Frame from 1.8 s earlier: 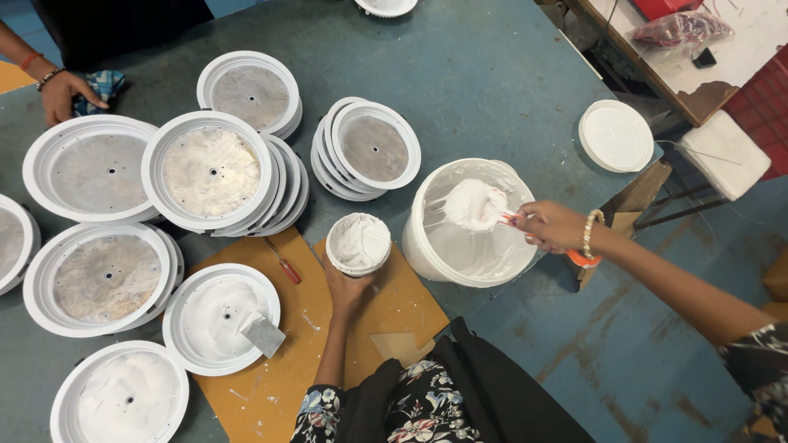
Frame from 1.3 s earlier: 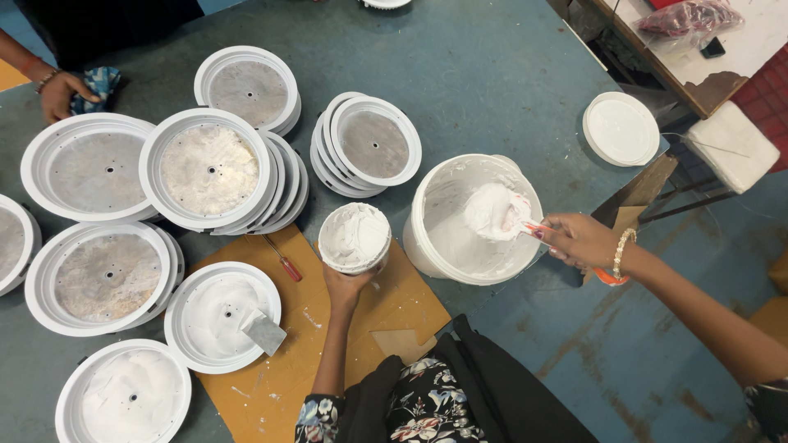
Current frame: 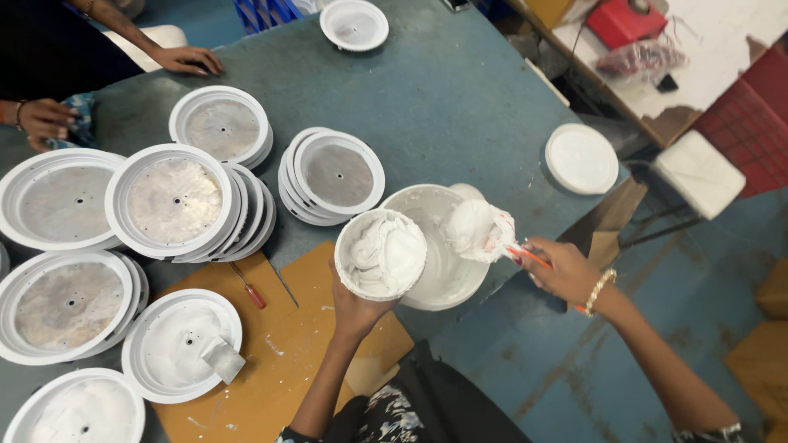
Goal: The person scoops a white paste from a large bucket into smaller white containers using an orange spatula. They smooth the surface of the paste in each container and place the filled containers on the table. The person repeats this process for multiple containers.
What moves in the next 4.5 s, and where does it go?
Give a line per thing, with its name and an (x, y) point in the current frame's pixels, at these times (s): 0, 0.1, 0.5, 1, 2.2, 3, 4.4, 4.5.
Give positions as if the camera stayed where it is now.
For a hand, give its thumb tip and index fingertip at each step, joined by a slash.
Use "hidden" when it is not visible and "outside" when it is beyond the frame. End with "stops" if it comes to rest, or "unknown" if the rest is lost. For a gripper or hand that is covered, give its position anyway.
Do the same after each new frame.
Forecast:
orange spatula: (517, 252) (521, 249) (530, 229) (474, 251) (458, 242) stops
right hand: (520, 259)/(521, 259) (526, 259)/(528, 257) (534, 246)/(541, 227) (473, 254)/(478, 246) (463, 250)/(462, 238) (468, 247)/(473, 229) (468, 255)/(473, 235) (470, 255)/(475, 234)

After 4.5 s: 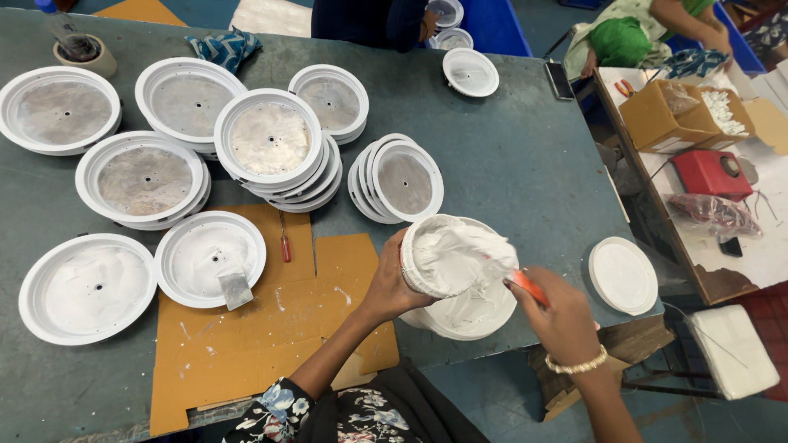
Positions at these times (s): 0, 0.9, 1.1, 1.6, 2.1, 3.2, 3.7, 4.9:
orange spatula: (512, 274) (520, 273) (522, 285) (564, 302) (534, 268) (537, 304) (521, 303) (485, 252)
small white paste container: (441, 257) (442, 259) (442, 260) (442, 262) (425, 254) (351, 275) (359, 284) (350, 289)
left hand: (442, 296)/(418, 228) (450, 297)/(434, 229) (449, 298)/(430, 228) (450, 301)/(429, 233) (443, 296)/(423, 244) (367, 303)/(346, 256) (363, 305)/(346, 263) (415, 290)/(392, 275)
right hand: (515, 285)/(525, 272) (524, 287)/(532, 281) (531, 303)/(537, 290) (568, 316)/(575, 302) (538, 276)/(537, 283) (543, 301)/(538, 318) (518, 299)/(523, 321) (486, 262)/(484, 260)

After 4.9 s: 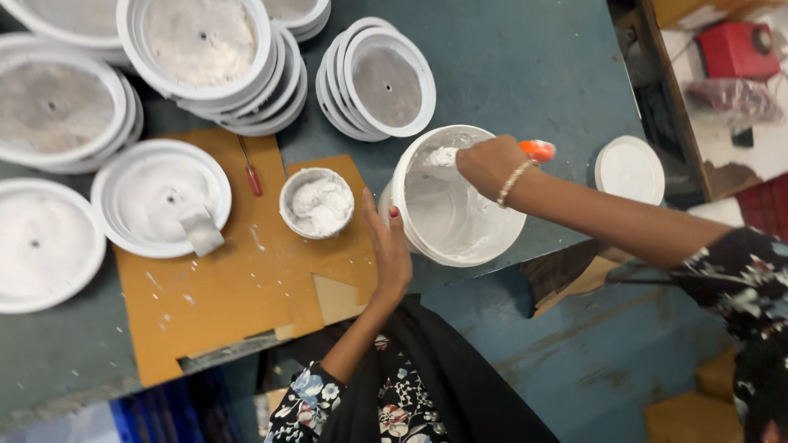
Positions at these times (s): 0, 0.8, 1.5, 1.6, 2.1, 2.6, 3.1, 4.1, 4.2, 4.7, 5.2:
orange spatula: (480, 155) (469, 178) (461, 213) (463, 217) (493, 214) (504, 215) (503, 211) (455, 222) (449, 218) (443, 223) (435, 230)
flat metal scraper: (201, 230) (201, 230) (201, 230) (201, 230) (201, 230) (201, 230) (201, 230) (201, 230) (201, 230) (201, 230) (211, 205)
left hand: (393, 207)/(366, 188) (426, 217)/(393, 208) (430, 219)/(412, 217) (430, 219)/(412, 217) (426, 219)/(400, 213) (469, 239)/(470, 237) (491, 231)/(487, 246) (454, 228)/(463, 241) (446, 229)/(454, 238) (440, 223)/(448, 234) (433, 236)/(442, 252)
right hand: (481, 168)/(478, 166) (476, 203)/(463, 198) (466, 223)/(473, 216) (462, 225)/(475, 219) (475, 211)/(489, 219) (511, 210)/(504, 220) (514, 208)/(491, 209) (541, 165)/(518, 165) (493, 144)/(474, 146) (211, 209)/(246, 183) (221, 211)/(248, 190)

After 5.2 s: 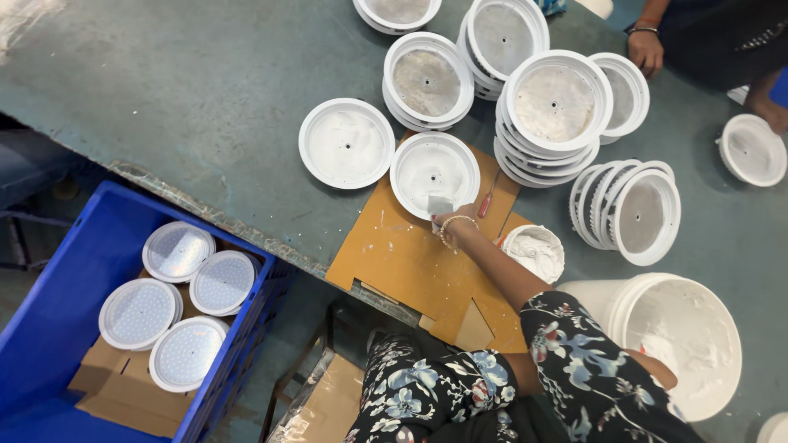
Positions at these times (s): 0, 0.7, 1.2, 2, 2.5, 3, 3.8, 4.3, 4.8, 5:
orange spatula: (645, 354) (645, 369) (633, 348) (621, 277) (560, 262) (557, 262) (564, 262) (566, 258) (552, 247) (556, 248)
flat metal scraper: (440, 208) (619, 197) outside outside (687, 326) (634, 291) (627, 272) (637, 290) (617, 298) (593, 299)
left hand: (640, 358)/(639, 377) (667, 384)/(662, 400) (631, 346)/(626, 358) (611, 270)/(588, 291) (552, 257)/(531, 272) (552, 259)/(530, 271) (562, 262)/(536, 271) (563, 256)/(535, 265) (549, 247)/(524, 255) (553, 247)/(527, 256)
right hand: (432, 215)/(455, 213) (618, 210)/(603, 207) outside outside (622, 314)/(624, 304) (585, 289)/(578, 288) (583, 271)/(577, 281) (592, 279)/(585, 291) (585, 289)/(567, 293) (567, 292)/(549, 298)

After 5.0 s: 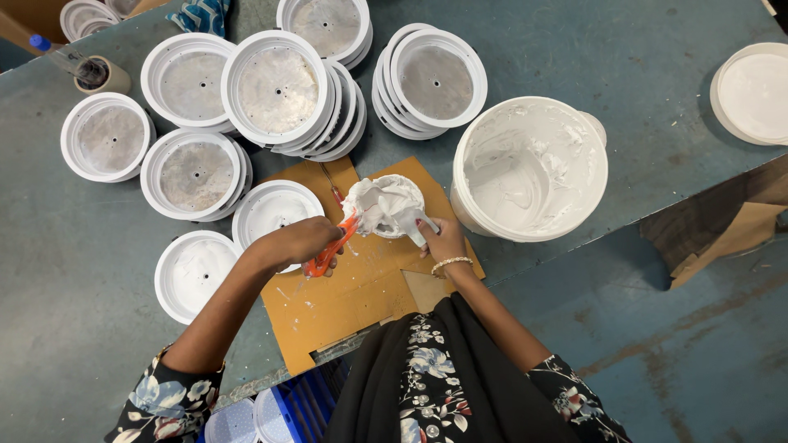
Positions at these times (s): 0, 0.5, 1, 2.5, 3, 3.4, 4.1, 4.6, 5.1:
orange spatula: (346, 226) (347, 226) (348, 229) (358, 236) (358, 239) (355, 238) (356, 237) (355, 233) (346, 231)
flat metal scraper: (414, 224) (424, 237) (411, 220) (382, 223) (389, 210) (402, 210) (382, 227) (382, 218) (409, 221)
left hand: (338, 233)/(335, 253) (338, 233)/(334, 254) (342, 235)/(334, 256) (351, 249)/(338, 274) (351, 252)/(333, 283) (344, 253)/(329, 281) (347, 246)/(336, 269) (344, 244)/(335, 268) (337, 245)/(328, 271)
right hand: (417, 220)/(417, 233) (426, 233)/(427, 240) (409, 221)/(419, 227) (382, 227)/(390, 230) (389, 210)/(398, 217) (396, 211)/(408, 217) (380, 229)/(390, 235) (392, 226)/(400, 229) (410, 218)/(412, 229)

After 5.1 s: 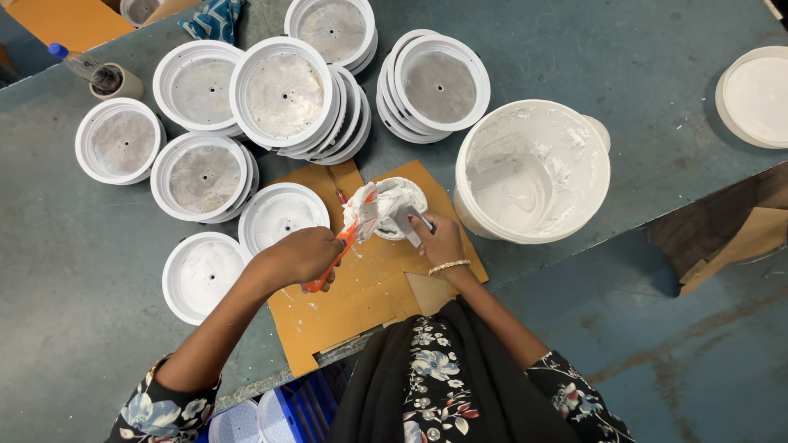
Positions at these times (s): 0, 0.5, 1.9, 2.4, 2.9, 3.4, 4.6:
orange spatula: (348, 231) (343, 229) (336, 233) (332, 234) stops
flat metal scraper: (411, 223) (415, 240) (411, 219) (409, 193) (427, 198) (390, 205) (414, 223)
left hand: (339, 245)/(330, 271) (334, 241)/(327, 266) (328, 246)/(325, 270) (324, 246)/(322, 271) (324, 248)/(322, 272) (318, 244)/(317, 270) (318, 245)/(317, 268)
right hand: (412, 220)/(414, 231) (414, 234)/(415, 244) (417, 224)/(411, 221) (412, 196)/(416, 188) (425, 202)/(434, 203) (392, 209)/(390, 205) (423, 229)/(418, 222)

